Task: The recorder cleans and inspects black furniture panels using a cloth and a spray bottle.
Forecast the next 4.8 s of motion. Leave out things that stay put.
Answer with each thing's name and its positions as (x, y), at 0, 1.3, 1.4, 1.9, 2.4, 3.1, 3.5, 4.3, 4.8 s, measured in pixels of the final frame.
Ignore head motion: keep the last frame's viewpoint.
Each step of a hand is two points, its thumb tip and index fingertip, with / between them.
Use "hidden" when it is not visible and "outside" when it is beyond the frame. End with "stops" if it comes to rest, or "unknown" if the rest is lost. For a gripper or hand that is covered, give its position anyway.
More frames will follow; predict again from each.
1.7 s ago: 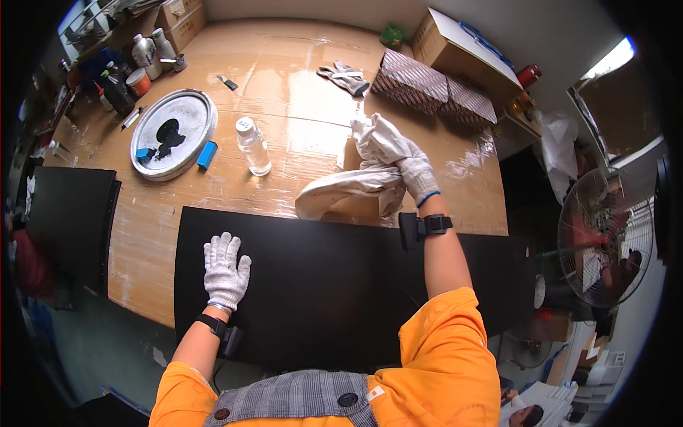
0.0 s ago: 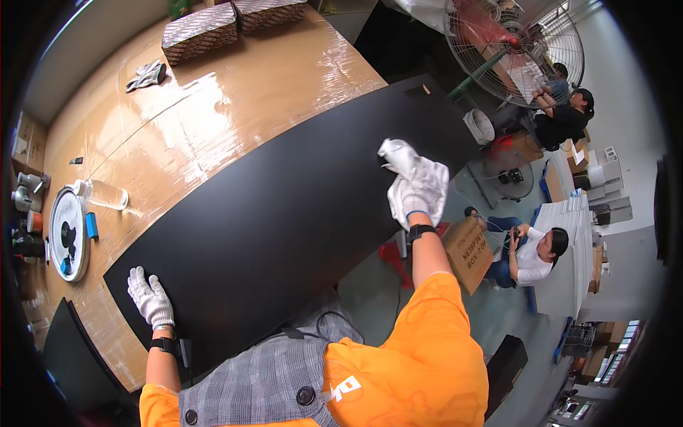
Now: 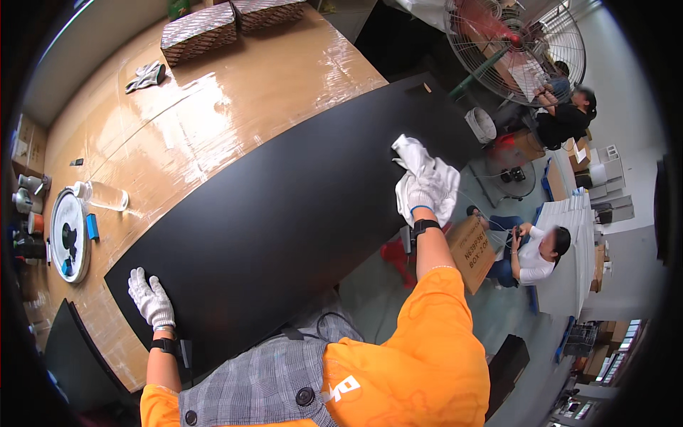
white cleaning cloth: (429, 175) (432, 179) (416, 188) (423, 190) (430, 186) (381, 157) (380, 155) (385, 150) (376, 153)
right hand: (407, 167)/(414, 162) (432, 193)/(441, 186) (418, 201)/(426, 193) (427, 201)/(436, 188) (432, 196)/(442, 186) (382, 166)/(391, 151) (386, 167)/(392, 146) (379, 159)/(385, 141) (374, 155)/(381, 141)

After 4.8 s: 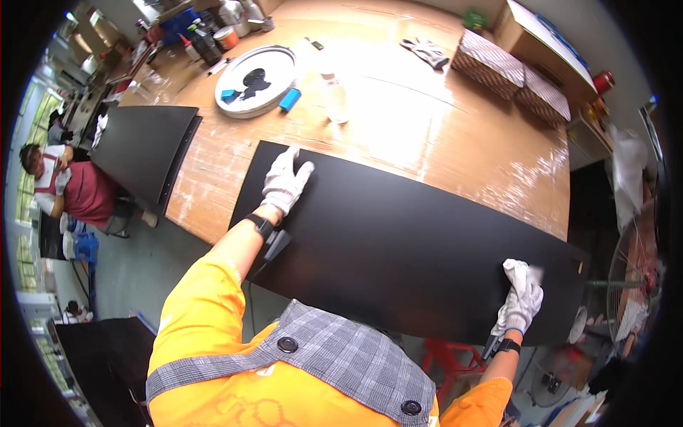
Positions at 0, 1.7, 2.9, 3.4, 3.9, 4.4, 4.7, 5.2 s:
white cleaning cloth: (519, 282) (553, 318) (554, 324) (555, 320) (547, 317) (531, 334) (530, 343) (508, 330)
clear plastic bottle with white cap: (335, 98) (502, 289) (526, 322) (532, 318) (539, 279) (482, 153) (464, 145) (448, 137)
left hand: (310, 166)/(295, 148) (471, 295)/(486, 267) (513, 324)/(525, 312) (518, 319)/(531, 307) (506, 270)/(527, 246) (452, 125)/(448, 113) (436, 119)/(432, 117) (421, 132)/(405, 112)
right hand: (517, 282)/(528, 278) (556, 318)/(563, 315) (561, 318)/(562, 318) (556, 319)/(562, 315) (544, 322)/(549, 324) (533, 331)/(539, 333) (534, 337)/(534, 341) (517, 325)/(521, 327)

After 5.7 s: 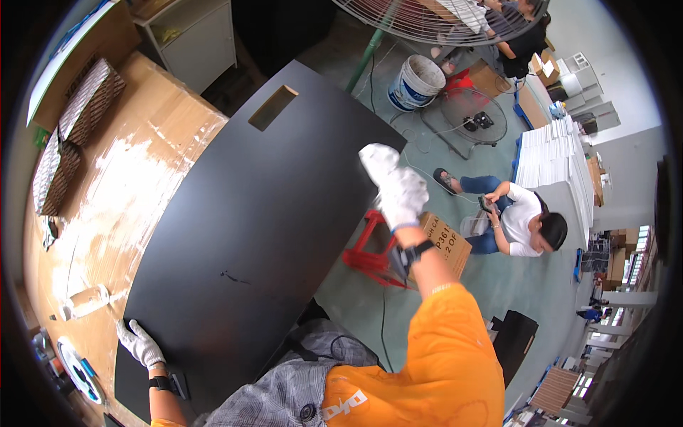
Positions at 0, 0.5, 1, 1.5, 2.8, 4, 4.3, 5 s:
white cleaning cloth: (384, 171) (394, 149) (320, 299) (307, 293) (280, 284) (254, 314) (285, 257) (263, 282)
left hand: (131, 322)/(120, 322) (132, 317)/(121, 317) (138, 315)/(124, 313) (139, 310)/(126, 310) unknown
right hand: (387, 171)/(395, 174) (387, 146)/(395, 141) (313, 258)/(310, 247) (303, 288)/(290, 274) (278, 255)/(286, 248) (202, 326)/(199, 318) (257, 237)/(262, 230) (223, 293)/(218, 282)

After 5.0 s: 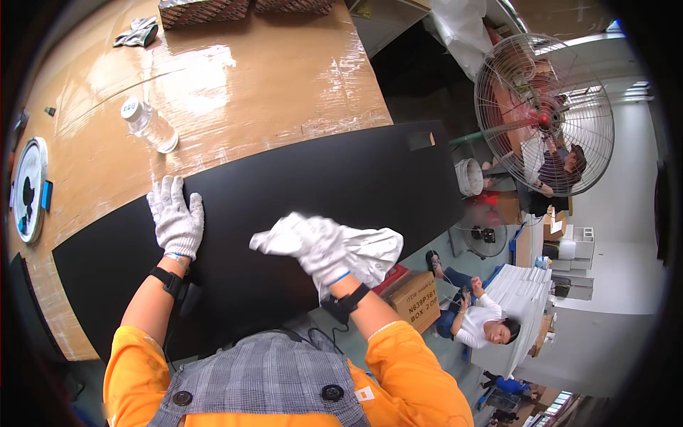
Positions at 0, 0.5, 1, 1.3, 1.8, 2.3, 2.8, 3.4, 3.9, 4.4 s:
white cleaning cloth: (347, 246) (384, 218) (415, 194) (412, 225) (272, 244) (117, 282) (118, 299) (108, 334) (133, 377) (113, 379)
left hand: (191, 197)/(174, 178) (180, 205)/(167, 185) (185, 200)/(173, 181) (193, 194)/(177, 181) (211, 250)/(197, 223) (121, 335)/(105, 327) (125, 343)/(108, 336) (127, 347)/(110, 340) (139, 387)/(135, 371) (142, 387)/(129, 375)
right hand: (298, 233)/(301, 222) (436, 156)/(442, 163) (436, 128)/(432, 126) (431, 151)/(425, 144) (257, 229)/(261, 209) (114, 271)/(103, 254) (69, 248)/(64, 234) (93, 325)/(79, 314) (128, 375)/(125, 369) (122, 369)/(113, 364)

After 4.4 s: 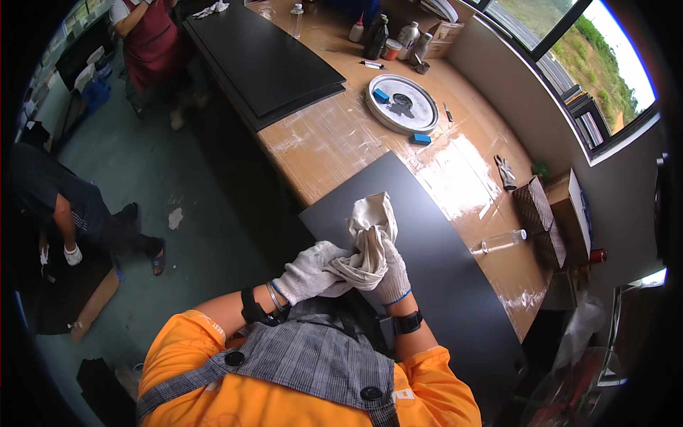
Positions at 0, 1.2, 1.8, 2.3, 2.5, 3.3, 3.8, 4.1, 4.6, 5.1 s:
white cleaning cloth: (368, 243) (472, 215) (478, 200) stops
blue and black sponge block: (420, 139) (420, 139) (420, 139) (425, 145) (424, 144) (411, 125) (430, 149) (455, 155) (426, 147) (401, 137)
left hand: (346, 272)/(349, 255) (313, 212)/(291, 219) (316, 227)/(301, 241) (319, 228)/(301, 244) (319, 227)/(300, 244) (318, 225)/(300, 242) (322, 223)/(302, 239) (324, 222)/(302, 239) (293, 199)/(281, 208) (179, 157)/(211, 155)
right hand: (366, 251)/(357, 236) (474, 220)/(491, 213) (429, 147)/(426, 157) (423, 142)/(423, 156) (423, 143)/(420, 154) (416, 142)/(418, 133) (439, 166)/(439, 157) (464, 170)/(466, 165) (444, 156)/(442, 154) (419, 144)/(418, 144)

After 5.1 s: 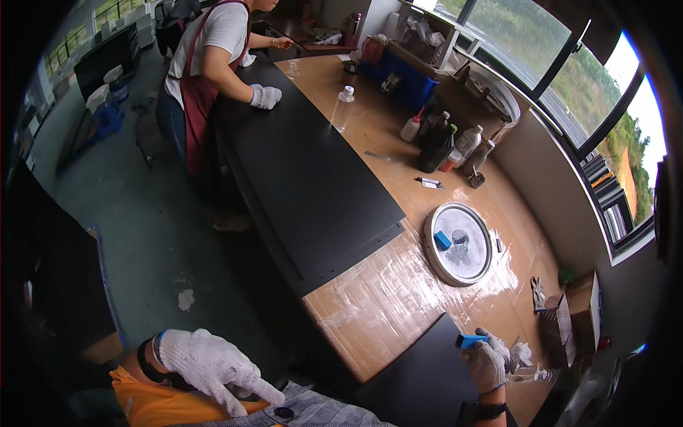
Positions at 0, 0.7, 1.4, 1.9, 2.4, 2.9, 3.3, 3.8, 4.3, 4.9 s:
blue and black sponge block: (472, 342) (486, 352) (486, 364) (474, 362) (470, 368) (481, 340) (482, 271) (465, 244) stops
left hand: (244, 415)/(278, 400) outside outside outside unknown
right hand: (483, 342)/(479, 330) (502, 351)/(496, 339) (501, 367)/(495, 352) (486, 363)/(482, 351) (476, 367)/(474, 355) (483, 339)/(486, 328) (475, 272)/(487, 261) (462, 246)/(469, 234) stops

